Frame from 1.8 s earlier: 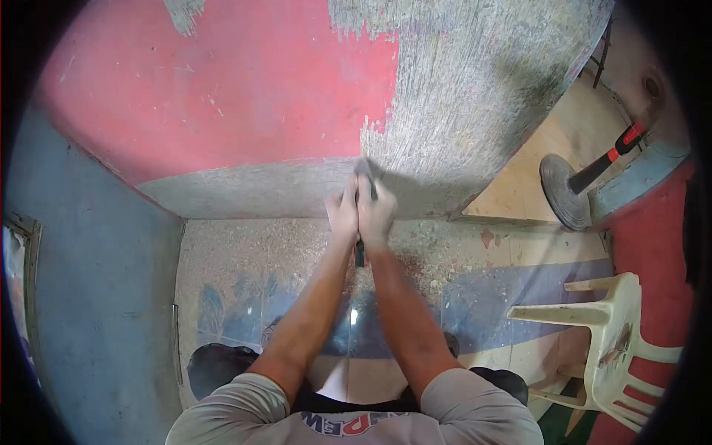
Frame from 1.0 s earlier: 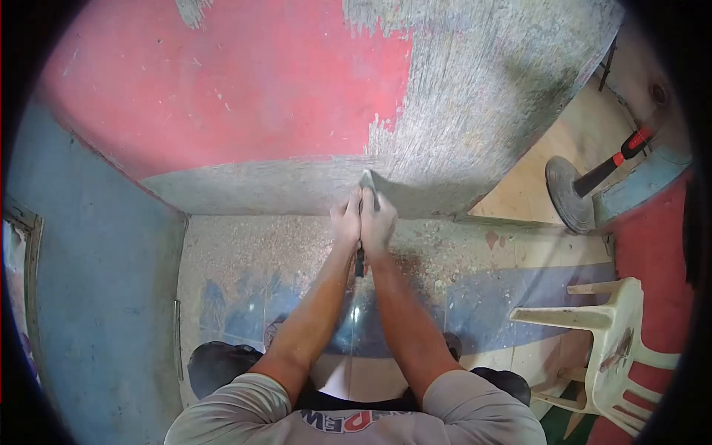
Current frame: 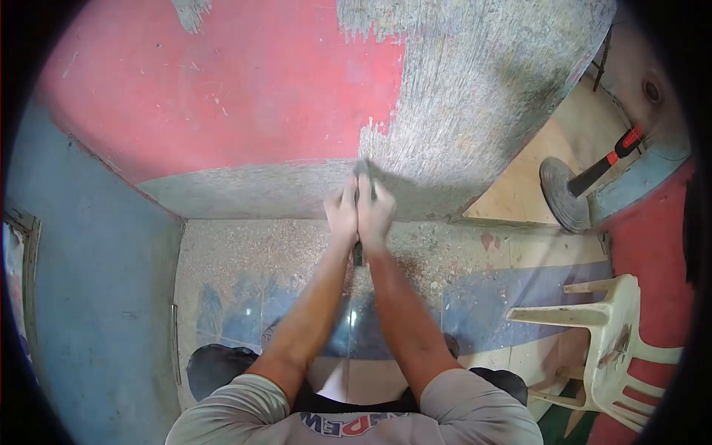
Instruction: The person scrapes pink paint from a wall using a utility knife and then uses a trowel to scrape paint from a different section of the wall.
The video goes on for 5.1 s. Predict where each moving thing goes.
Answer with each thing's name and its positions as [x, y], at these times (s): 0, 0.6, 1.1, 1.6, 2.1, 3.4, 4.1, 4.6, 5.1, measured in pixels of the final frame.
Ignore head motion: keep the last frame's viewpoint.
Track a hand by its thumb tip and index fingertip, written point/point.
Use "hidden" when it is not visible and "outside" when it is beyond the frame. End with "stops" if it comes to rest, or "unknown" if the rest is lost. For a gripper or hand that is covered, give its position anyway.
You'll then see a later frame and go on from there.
metal scraper with black and orange handle: [359, 212] [358, 195] [356, 186] [354, 185] [354, 209] [354, 196] [348, 204] [348, 189] [344, 205]
left hand: [351, 177]/[362, 183] [347, 164]/[359, 171] [345, 150]/[360, 160] [343, 145]/[357, 159] [343, 175]/[355, 185] [344, 164]/[355, 172] [340, 167]/[351, 178] [339, 154]/[351, 162] [335, 169]/[347, 179]
right hand: [365, 175]/[364, 187] [362, 160]/[361, 175] [362, 147]/[361, 165] [358, 143]/[357, 160] [357, 176]/[356, 186] [359, 158]/[361, 174] [353, 162]/[353, 175] [353, 147]/[351, 163] [350, 166]/[347, 183]

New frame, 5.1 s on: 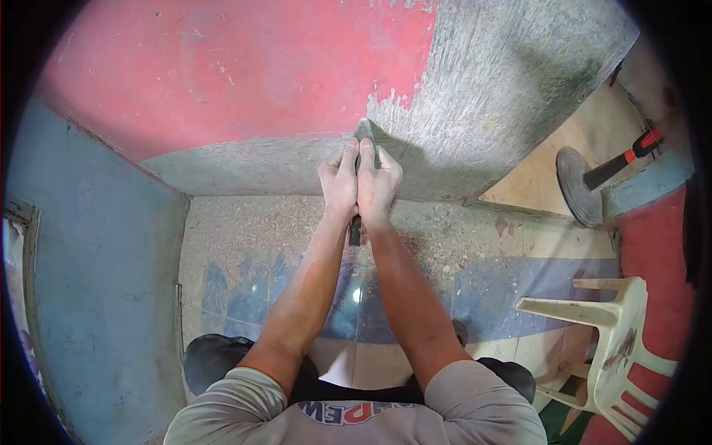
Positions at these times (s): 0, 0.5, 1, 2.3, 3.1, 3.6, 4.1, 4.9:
metal scraper with black and orange handle: [359, 182] [360, 184] [360, 191] [355, 168] [353, 178] [350, 180] [347, 185] [345, 167]
left hand: [351, 143]/[364, 155] [351, 146]/[364, 157] [351, 151]/[361, 164] [345, 125]/[357, 144] [343, 137]/[357, 149] [341, 142]/[353, 153] [341, 148]/[351, 161] [337, 128]/[349, 140]
right hand: [367, 141]/[364, 159] [366, 143]/[365, 158] [368, 149]/[367, 163] [360, 120]/[359, 135] [359, 134]/[356, 151] [355, 138]/[352, 153] [356, 145]/[352, 160] [354, 124]/[351, 142]

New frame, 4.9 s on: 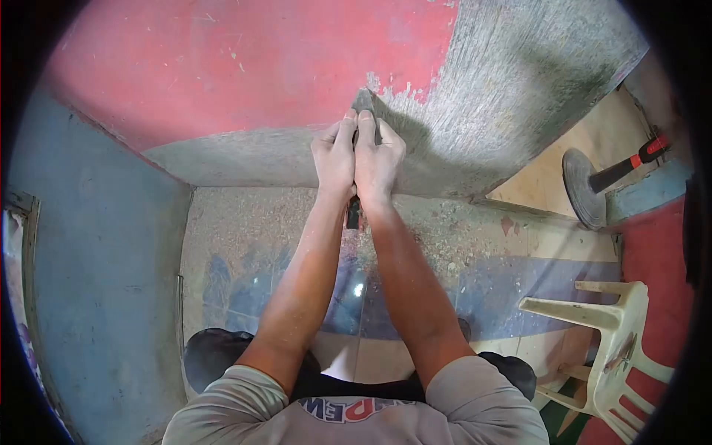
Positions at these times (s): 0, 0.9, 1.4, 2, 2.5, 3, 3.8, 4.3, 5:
metal scraper with black and orange handle: [357, 159] [355, 174] [355, 177] [353, 197] [351, 180] [348, 148] [343, 198] [344, 173] [345, 195]
left hand: [350, 120]/[362, 133] [345, 138]/[358, 150] [347, 139]/[357, 150] [347, 155]/[358, 157] [345, 146]/[354, 146] [341, 117]/[351, 120] [341, 163]/[349, 166] [338, 143]/[344, 145] [340, 159]/[347, 162]
right hand: [369, 116]/[364, 135] [362, 135]/[359, 150] [361, 131]/[359, 145] [359, 143]/[356, 157] [356, 137]/[356, 150] [356, 102]/[351, 123] [351, 149]/[349, 163] [347, 131]/[349, 145] [351, 155]/[350, 166]

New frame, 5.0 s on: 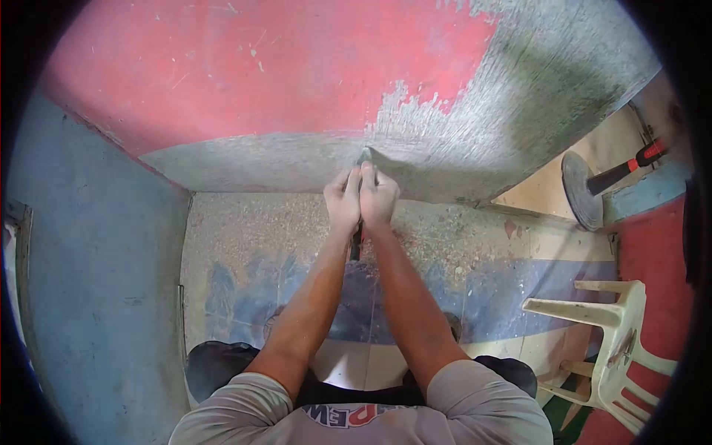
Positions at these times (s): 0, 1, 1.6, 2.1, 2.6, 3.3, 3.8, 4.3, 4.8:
metal scraper with black and orange handle: [360, 204] [361, 181] [364, 189] [364, 188] [365, 203] [366, 155] [361, 165] [362, 182] [364, 192]
left hand: [357, 167]/[362, 169] [358, 140]/[366, 146] [360, 157]/[367, 158] [358, 153]/[362, 152] [361, 163]/[367, 165] [362, 111]/[372, 114] [353, 118]/[363, 119] [352, 138]/[359, 136] [356, 146]/[363, 145]
right hand: [367, 163]/[365, 173] [372, 133]/[371, 148] [374, 145]/[370, 160] [371, 141]/[369, 156] [374, 153]/[369, 169] [380, 96]/[372, 116] [370, 110]/[369, 129] [370, 127]/[365, 147] [371, 135]/[365, 151]

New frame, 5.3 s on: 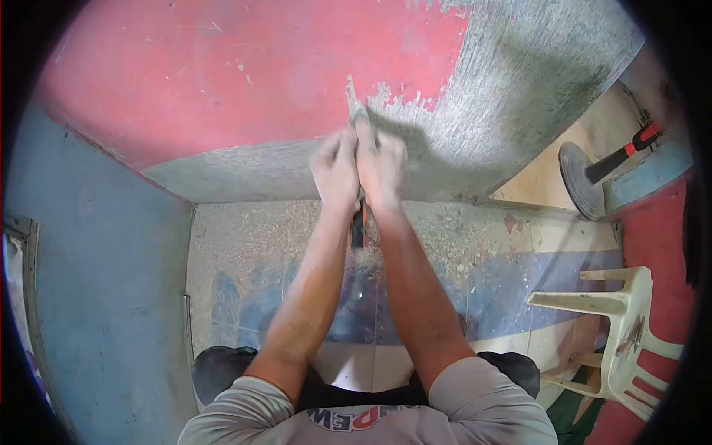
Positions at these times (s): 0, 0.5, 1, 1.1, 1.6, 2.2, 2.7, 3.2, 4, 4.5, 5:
metal scraper with black and orange handle: [358, 177] [360, 190] [359, 165] [362, 188] [361, 194] [361, 165] [357, 186] [360, 153] [378, 160] [379, 173] [384, 185]
left hand: [348, 131]/[356, 130] [352, 144]/[361, 145] [351, 124]/[360, 121] [354, 149]/[361, 148] [357, 154]/[364, 152] [355, 124]/[362, 124] [352, 143]/[361, 142] [349, 110]/[361, 108] [371, 122]/[381, 127] [374, 135]/[380, 138] [377, 143]/[386, 144]
right hand: [363, 120]/[359, 139] [367, 132]/[361, 150] [365, 110]/[362, 130] [369, 138]/[367, 158] [369, 142]/[363, 158] [367, 113]/[366, 132] [365, 132]/[362, 147] [367, 109]/[360, 124] [390, 121]/[385, 123] [390, 133]/[384, 135] [393, 143]/[389, 146]

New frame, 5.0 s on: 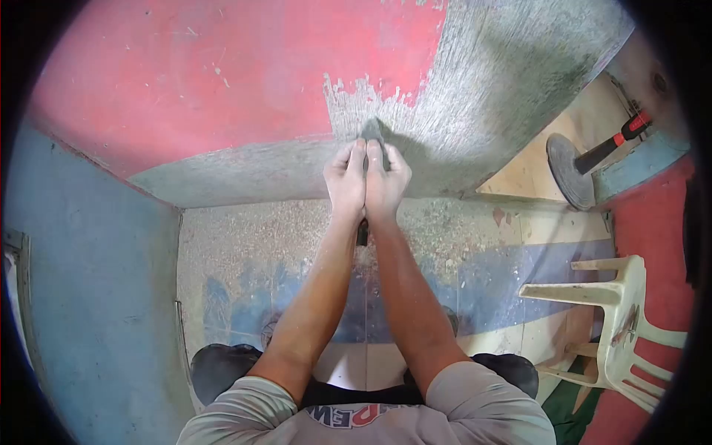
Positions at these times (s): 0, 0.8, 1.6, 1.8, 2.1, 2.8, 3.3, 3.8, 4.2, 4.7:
metal scraper with black and orange handle: [366, 182] [357, 181] [356, 172] [356, 191] [350, 173] [344, 153] [334, 157] [325, 192] [321, 165] [325, 182]
left hand: [357, 141]/[367, 142] [346, 146]/[356, 148] [347, 136]/[358, 136] [345, 152]/[354, 153] [338, 135]/[350, 136] [335, 109]/[346, 107] [325, 110]/[339, 111] [317, 159]/[331, 166] [309, 137]/[323, 147] [314, 148]/[326, 156]
right hand: [374, 140]/[369, 143] [360, 146]/[359, 150] [362, 132]/[360, 140] [361, 151]/[360, 156] [355, 132]/[354, 137] [352, 101]/[347, 117] [343, 98]/[338, 124] [326, 145]/[328, 164] [320, 123]/[323, 142] [326, 137]/[328, 155]

